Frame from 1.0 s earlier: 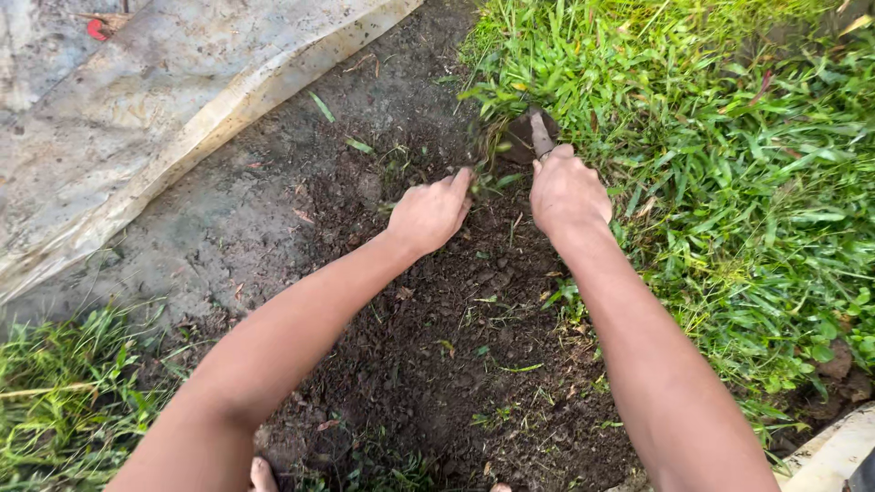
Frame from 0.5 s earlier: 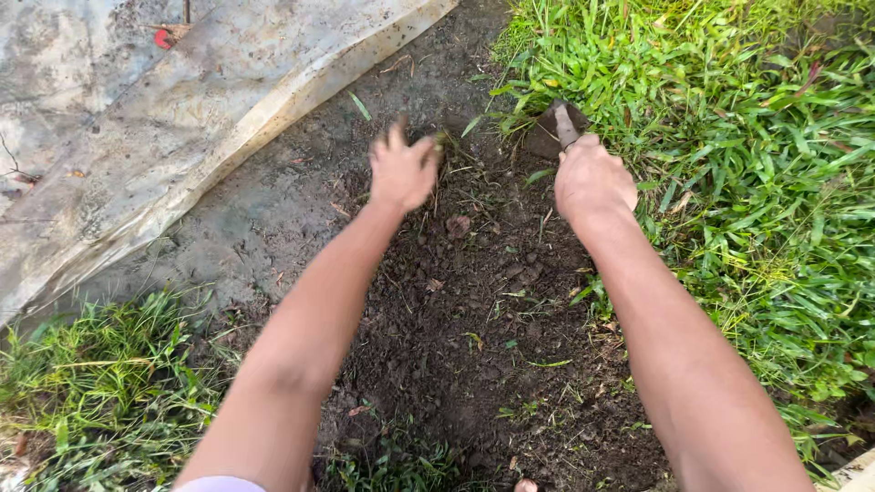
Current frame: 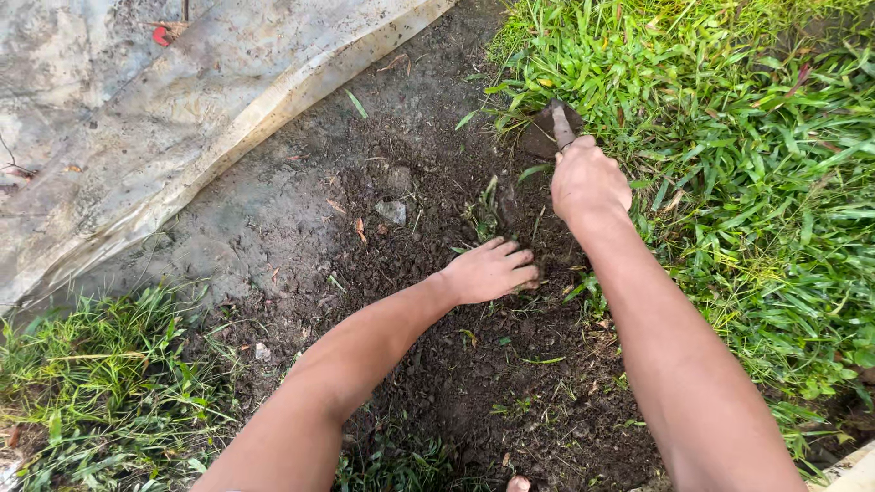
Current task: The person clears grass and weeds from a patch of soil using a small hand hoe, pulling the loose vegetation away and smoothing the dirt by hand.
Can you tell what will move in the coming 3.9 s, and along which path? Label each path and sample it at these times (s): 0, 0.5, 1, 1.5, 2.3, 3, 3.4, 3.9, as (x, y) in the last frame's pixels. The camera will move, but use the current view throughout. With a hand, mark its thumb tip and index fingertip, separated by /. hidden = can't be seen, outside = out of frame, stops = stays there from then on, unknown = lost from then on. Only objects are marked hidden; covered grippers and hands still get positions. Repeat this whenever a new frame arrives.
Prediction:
muddy clump of loose weeds: (483, 215) (492, 198) (556, 261) (560, 287) (520, 293) (445, 184) (394, 212) (471, 245)
left hand: (523, 289)/(533, 272) (497, 240)/(492, 184) (548, 275)/(542, 263) (555, 323)/(572, 288) (503, 346)/(528, 305) (434, 203)/(433, 174) (404, 221)/(389, 192) (460, 261)/(465, 227)

